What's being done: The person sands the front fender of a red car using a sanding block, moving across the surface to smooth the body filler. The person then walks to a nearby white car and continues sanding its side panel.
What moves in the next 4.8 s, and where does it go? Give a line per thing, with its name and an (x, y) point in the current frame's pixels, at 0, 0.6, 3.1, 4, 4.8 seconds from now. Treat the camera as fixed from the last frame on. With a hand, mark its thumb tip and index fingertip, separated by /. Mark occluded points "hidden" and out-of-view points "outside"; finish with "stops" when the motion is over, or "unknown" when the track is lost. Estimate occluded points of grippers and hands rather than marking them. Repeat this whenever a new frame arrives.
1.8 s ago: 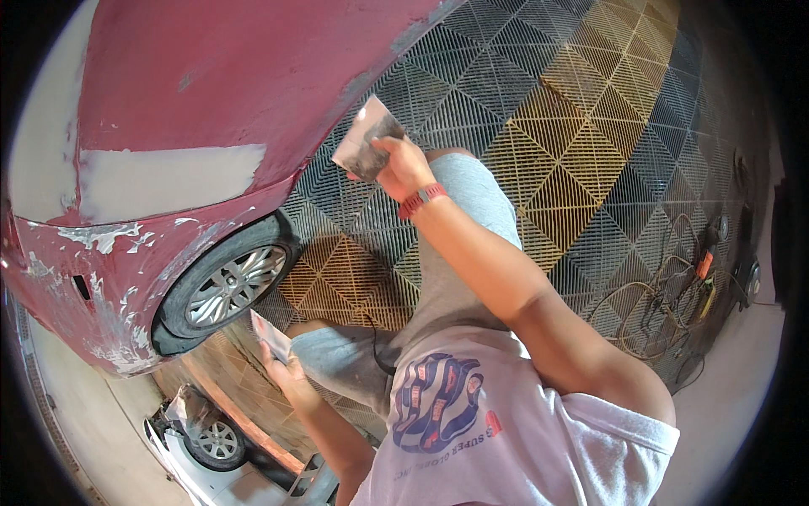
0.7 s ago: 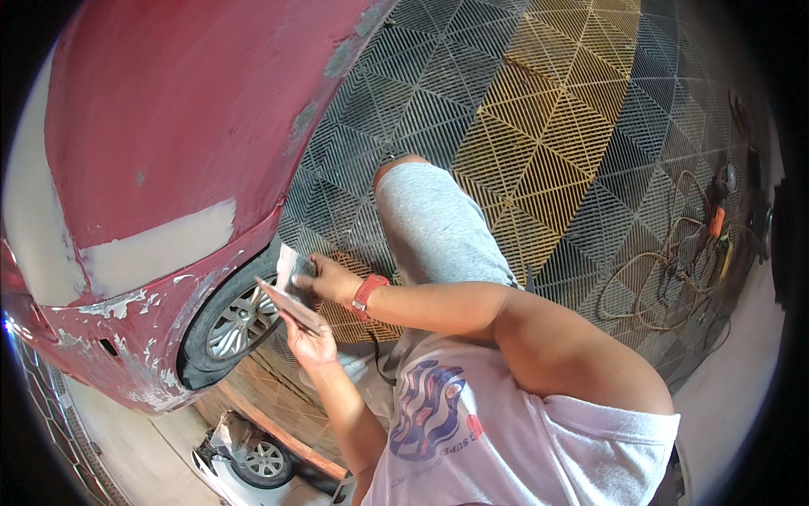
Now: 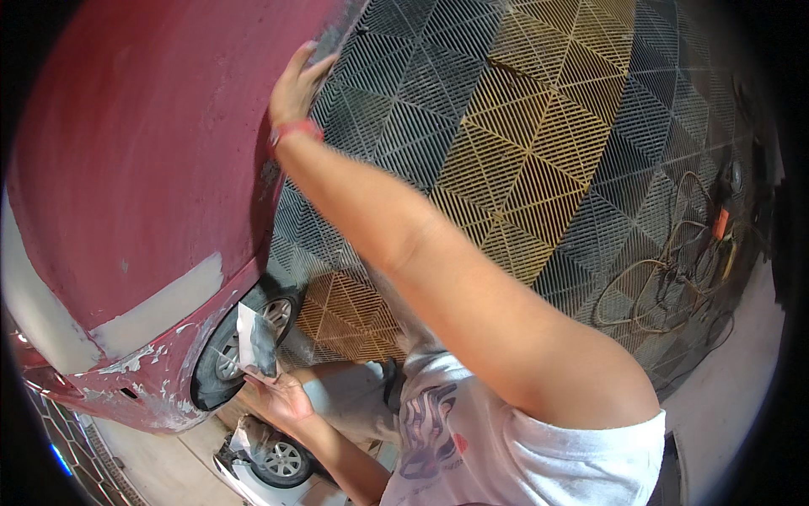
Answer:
metal putty spreader with dark grip: (257, 339) (239, 323) (305, 196) (318, 148) (310, 117)
metal putty spreader with red smear: (260, 378) (234, 384) (329, 247) (330, 235) (314, 331)
left hand: (245, 379)/(243, 361) (233, 382)/(218, 356) (302, 270)/(301, 241) (308, 242)/(307, 233) (296, 350)/(295, 334)
right hand: (308, 45)/(340, 56) outside (351, 29)/(348, 42) (371, 154)/(317, 188) (307, 111)/(310, 107)

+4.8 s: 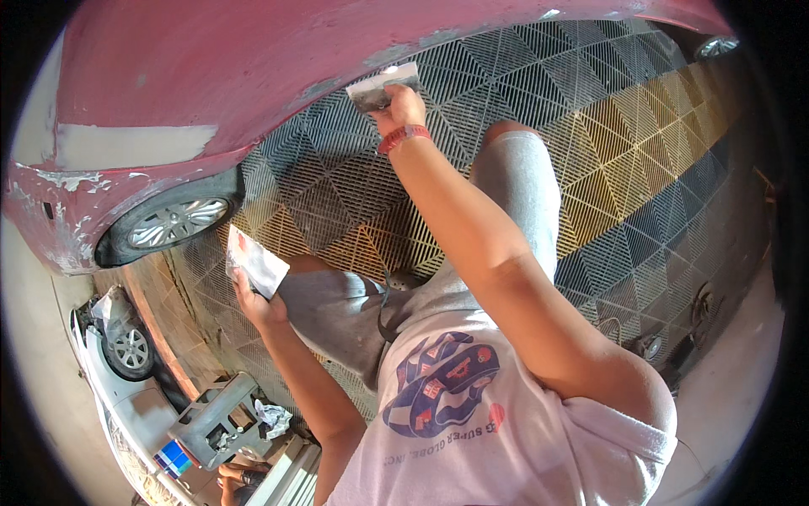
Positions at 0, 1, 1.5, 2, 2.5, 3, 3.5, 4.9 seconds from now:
metal putty spreader with dark grip: (382, 87) (381, 73) (373, 74) (384, 69) (394, 85) (388, 63) (396, 80) (396, 169)
metal putty spreader with red smear: (257, 262) (255, 260) (257, 266) (257, 264) (256, 257) (256, 264) (257, 262) (337, 214)
left hand: (233, 271)/(237, 255) (233, 270)/(234, 255) (234, 272)/(236, 257) (234, 271)/(235, 256) (233, 268)/(235, 253) (232, 272)/(235, 259) (233, 269)/(235, 256) (310, 212)/(327, 199)
right hand: (386, 83)/(387, 78) (382, 67)/(392, 62) (373, 73)/(386, 62) (383, 66)/(400, 53) (391, 86)/(403, 69) (392, 53)/(400, 49) (398, 75)/(404, 62) (402, 179)/(384, 151)

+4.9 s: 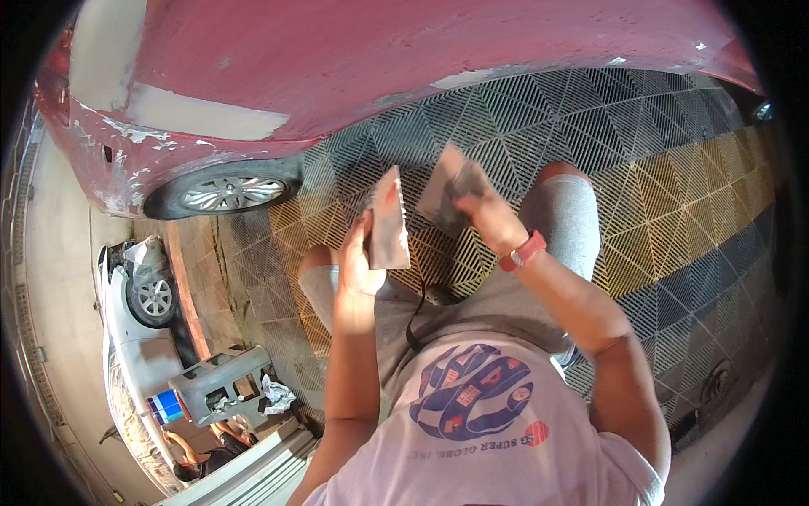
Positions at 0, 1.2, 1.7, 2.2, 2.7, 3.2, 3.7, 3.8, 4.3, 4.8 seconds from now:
metal putty spreader with dark grip: (451, 190) (455, 155) (429, 104) (434, 107) (406, 99) (450, 106) (442, 91) (436, 83) (468, 106) (457, 83)
metal putty spreader with red smear: (388, 220) (303, 245) (299, 257) stops
left hand: (364, 212)/(382, 205) (278, 249)/(279, 238) (278, 260)/(286, 247) (275, 263)/(281, 251) (274, 264)/(281, 254) (274, 264)/(281, 252) stops
right hand: (455, 201)/(443, 171) (457, 167)/(456, 133) (428, 98)/(435, 87) (435, 108)/(441, 101) (416, 87)/(425, 80) (454, 107)/(460, 96) (443, 80)/(455, 80) (437, 72)/(449, 75) (473, 105)/(478, 97) (457, 72)/(465, 70)

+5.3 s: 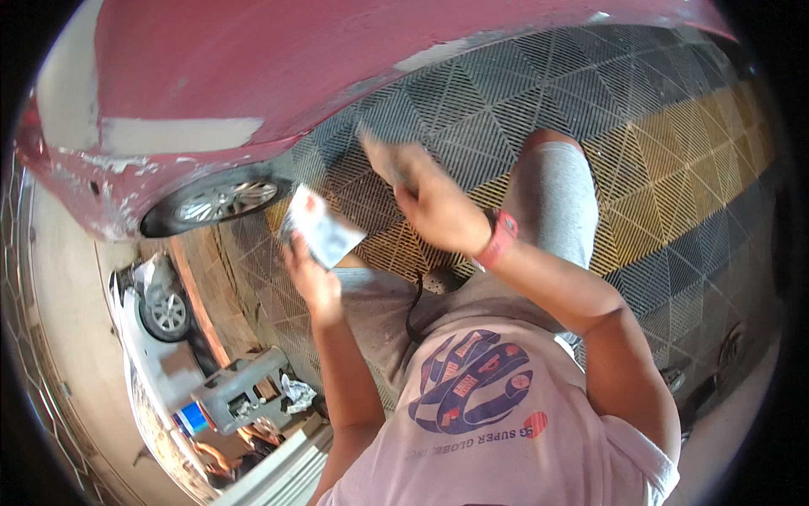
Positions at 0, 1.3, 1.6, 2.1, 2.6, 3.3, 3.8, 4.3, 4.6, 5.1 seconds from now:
metal putty spreader with dark grip: (383, 158) (443, 74) (434, 68) (440, 64) (426, 45) (441, 67) (423, 43) (418, 92) (418, 80) (389, 66)
metal putty spreader with red smear: (321, 228) (292, 264) stops
left hand: (294, 233)/(295, 220) (272, 269)/(280, 257) (273, 269)/(280, 257) (273, 270)/(278, 257) (273, 265)/(280, 252) (272, 271)/(278, 259) stops
right hand: (400, 192)/(378, 151) (446, 70)/(451, 60) (436, 68)/(443, 53) (441, 60)/(449, 48) (413, 36)/(437, 34) (444, 68)/(448, 51) (413, 30)/(434, 34) (421, 94)/(428, 79) (421, 80)/(426, 67) (391, 47)/(408, 50)

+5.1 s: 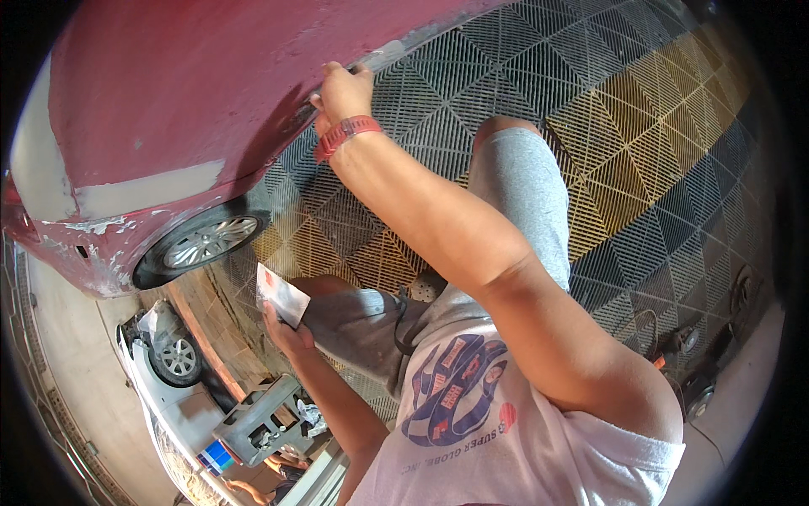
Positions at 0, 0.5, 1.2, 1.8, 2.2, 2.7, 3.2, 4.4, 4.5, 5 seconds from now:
metal putty spreader with dark grip: (331, 86) (367, 101) (363, 72) (390, 86) (386, 75) (353, 76) (362, 102) (371, 227) (402, 178) (360, 253)
metal putty spreader with red smear: (282, 296) (283, 296) (284, 299) (283, 295) (283, 296) (282, 294) (283, 298) (321, 236) (341, 235) (318, 219)
left hand: (263, 304)/(267, 291) (264, 305)/(267, 293) (264, 308)/(267, 296) (263, 304)/(267, 291) (262, 304)/(267, 292) (263, 303)/(268, 290) (264, 307)/(268, 296) (299, 247)/(300, 233) (314, 236)/(315, 225) (304, 234)/(309, 221)
right hand: (329, 68)/(348, 66) (369, 101)/(370, 85) (350, 66)/(361, 60) (391, 85)/(396, 77) (390, 71)/(392, 62) (354, 78)/(353, 62) (362, 101)/(366, 92) (391, 255)/(343, 255) (421, 209)/(373, 201) (398, 264)/(343, 275)

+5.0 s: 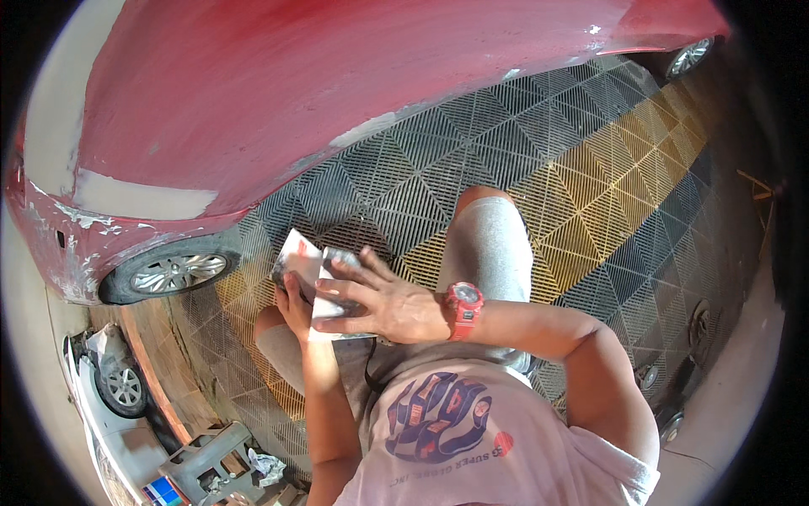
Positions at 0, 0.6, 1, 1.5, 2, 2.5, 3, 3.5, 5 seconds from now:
metal putty spreader with dark grip: (341, 293) (389, 211) (502, 99) hidden hidden hidden hidden hidden hidden
metal putty spreader with red smear: (297, 262) (259, 257) (233, 325) (234, 335) (234, 340) (238, 336) stops
left hand: (284, 273)/(288, 263) (238, 264)/(237, 252) (224, 328)/(227, 315) (217, 340)/(223, 329) (216, 345)/(221, 336) (220, 341)/(225, 329) (222, 339)/(226, 326) (223, 336)/(227, 322) (225, 341)/(229, 330)
right hand: (374, 308)/(326, 311) (415, 233)/(388, 211) (498, 103)/(516, 86) (492, 105)/(512, 86) (489, 85)/(518, 74) (499, 103)/(517, 80) (497, 107)/(519, 81) (493, 109)/(513, 82) (478, 99)/(497, 80)

